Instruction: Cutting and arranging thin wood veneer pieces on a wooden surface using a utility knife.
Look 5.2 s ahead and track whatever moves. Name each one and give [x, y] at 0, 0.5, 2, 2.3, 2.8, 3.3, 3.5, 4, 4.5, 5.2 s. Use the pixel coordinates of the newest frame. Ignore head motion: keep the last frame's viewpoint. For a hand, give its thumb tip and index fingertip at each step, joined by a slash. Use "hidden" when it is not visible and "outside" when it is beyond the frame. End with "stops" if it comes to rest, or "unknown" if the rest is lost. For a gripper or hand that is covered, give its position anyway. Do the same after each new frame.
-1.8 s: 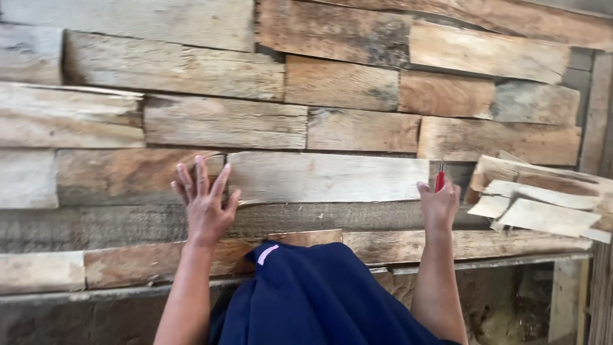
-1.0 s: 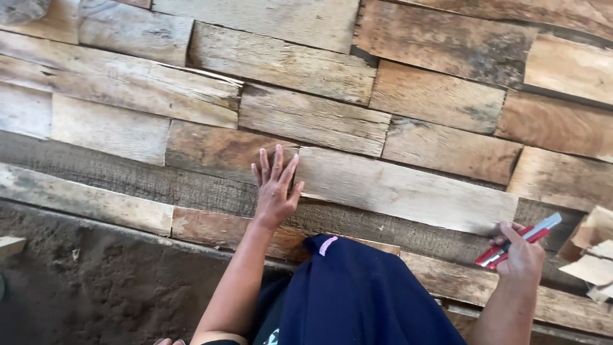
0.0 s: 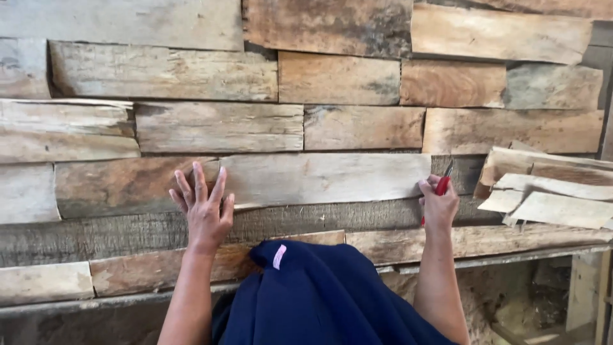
red utility knife: [442, 187] [441, 189] [443, 187] [441, 184] [483, 208] [481, 206] [456, 185] [445, 169] [457, 154] [474, 156]
left hand: [233, 197]/[225, 170] [233, 198]/[224, 170] [309, 207]/[327, 183] [311, 205]/[326, 184] [320, 204]/[326, 181] [412, 198]/[407, 168] [415, 192]/[404, 164] [410, 191]/[406, 161] [409, 189]/[420, 159] [414, 184]/[425, 157]
right hand: [423, 182]/[430, 181] [421, 181]/[430, 178] [423, 182]/[433, 179] [422, 181]/[430, 177] [475, 199]/[471, 196] [472, 210]/[468, 204] [446, 192]/[446, 184] [438, 173]/[436, 166] [460, 158]/[456, 156] [455, 156]/[451, 154]

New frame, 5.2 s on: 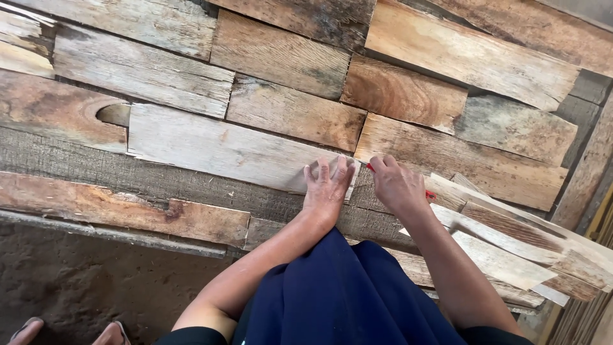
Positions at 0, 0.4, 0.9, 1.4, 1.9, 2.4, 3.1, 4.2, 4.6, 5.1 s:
red utility knife: [395, 178] [398, 173] [398, 174] [401, 175] [407, 177] [408, 180] [366, 188] [362, 200] [360, 196] [362, 203]
left hand: [334, 191]/[352, 167] [337, 168]/[340, 169] [346, 163]/[355, 159] [347, 163]/[356, 161] stops
right hand: [375, 172]/[375, 171] [377, 167]/[377, 167] [378, 168]/[377, 171] [385, 170]/[378, 170] [396, 174]/[385, 171] [392, 175]/[384, 173] [366, 179]/[366, 180] [361, 187]/[362, 185] [357, 177]/[362, 180] [357, 179]/[364, 179]

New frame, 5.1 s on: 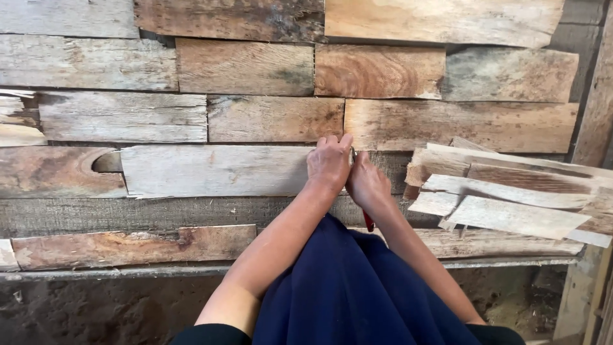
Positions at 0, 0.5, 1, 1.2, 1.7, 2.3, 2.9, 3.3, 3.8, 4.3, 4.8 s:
red utility knife: [361, 192] [374, 184] [405, 156] [402, 152] [405, 155] [409, 154] [410, 154] [410, 154] [374, 196] [359, 181] [364, 199]
right hand: [351, 169]/[358, 167] [374, 171]/[373, 175] [367, 151]/[364, 153] [363, 152]/[361, 151] [362, 150]/[361, 155] [378, 148]/[365, 152] [380, 153]/[365, 152] [382, 152]/[366, 152] [363, 173]/[370, 176] [354, 170]/[360, 173] [349, 164]/[358, 168]

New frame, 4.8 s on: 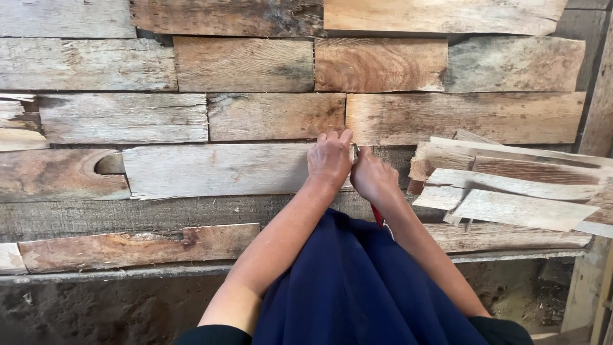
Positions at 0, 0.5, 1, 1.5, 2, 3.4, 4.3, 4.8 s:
red utility knife: [369, 195] [367, 176] [377, 159] [378, 152] [384, 156] [439, 179] [436, 208] [486, 172]
long tan speckled veneer strip: [464, 119] [464, 119] [464, 119] [464, 119] [472, 119] [501, 116] [502, 159] [532, 106]
left hand: [344, 149]/[346, 144] [342, 156]/[339, 151] [345, 154]/[344, 146] [353, 135]/[349, 132] [359, 138]/[350, 128] [348, 172]/[341, 153] [341, 157]/[341, 162] [351, 199]/[345, 208]
right hand: [352, 160]/[361, 164] [362, 173]/[367, 173] [368, 158]/[375, 149] [368, 154]/[372, 140] [373, 155]/[377, 143] [447, 147]/[448, 155] [431, 183]/[433, 180] [493, 140]/[497, 147]

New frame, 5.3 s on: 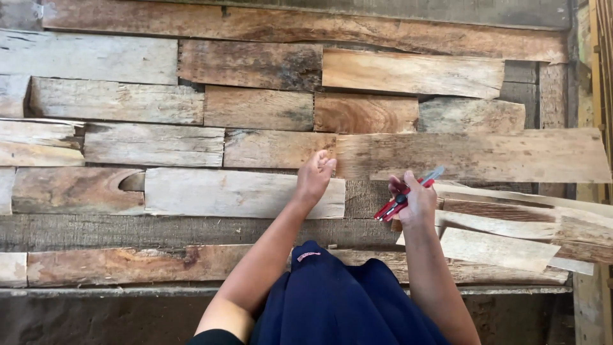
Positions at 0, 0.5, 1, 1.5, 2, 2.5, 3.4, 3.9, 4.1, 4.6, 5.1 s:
red utility knife: [408, 195] [438, 202] [428, 197] [452, 199] [430, 148] [425, 158] [362, 174] [364, 187] [355, 195] [355, 208] [355, 209]
long tan speckled veneer strip: [471, 156] [471, 169] [462, 161] [442, 159] [442, 163] [437, 159] stops
left hand: [336, 161]/[327, 153] [334, 157]/[338, 139] [347, 176]/[345, 149] [345, 180]/[345, 148] [348, 181]/[345, 148] [347, 180]/[345, 147] [341, 176]/[342, 146] [341, 171]/[342, 147] [310, 179]/[309, 162] [287, 217]/[258, 192] [287, 216]/[258, 191]
right hand: [407, 172]/[413, 178] [440, 181]/[453, 185] [427, 179]/[437, 182] [454, 167]/[457, 175] [424, 145]/[430, 139] [415, 163]/[421, 165] [359, 176]/[360, 176] [354, 189]/[359, 192] [344, 203]/[349, 199] [341, 213]/[350, 197] [341, 205]/[349, 192]

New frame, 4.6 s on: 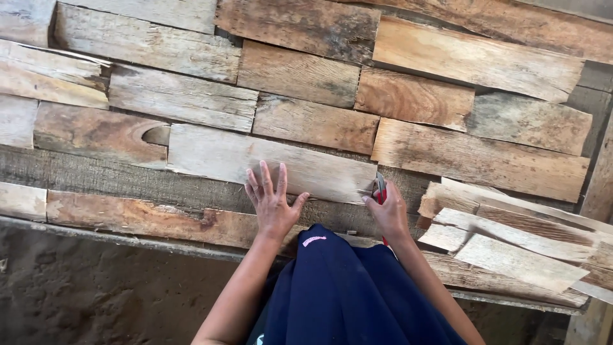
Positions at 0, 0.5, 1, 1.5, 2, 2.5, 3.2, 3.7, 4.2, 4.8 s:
red utility knife: [381, 197] [382, 198] [382, 203] [379, 203] [381, 200] [366, 194] [488, 247] [509, 265] [507, 275] [517, 277]
left hand: [309, 196]/[283, 165] [310, 194]/[284, 164] [304, 191]/[282, 158] [303, 191]/[283, 156] [304, 192]/[283, 155] [307, 191]/[284, 154] [375, 210]/[377, 189] [513, 238]/[515, 204] [518, 242]/[519, 201] [532, 239]/[541, 207]
right hand: [365, 200]/[377, 185] [367, 192]/[378, 180] [366, 194]/[377, 181] [365, 192]/[376, 180] [368, 189]/[377, 179] [355, 195]/[359, 177] [477, 250]/[482, 239] [500, 263]/[509, 248] [495, 271]/[510, 266] [502, 271]/[522, 265]

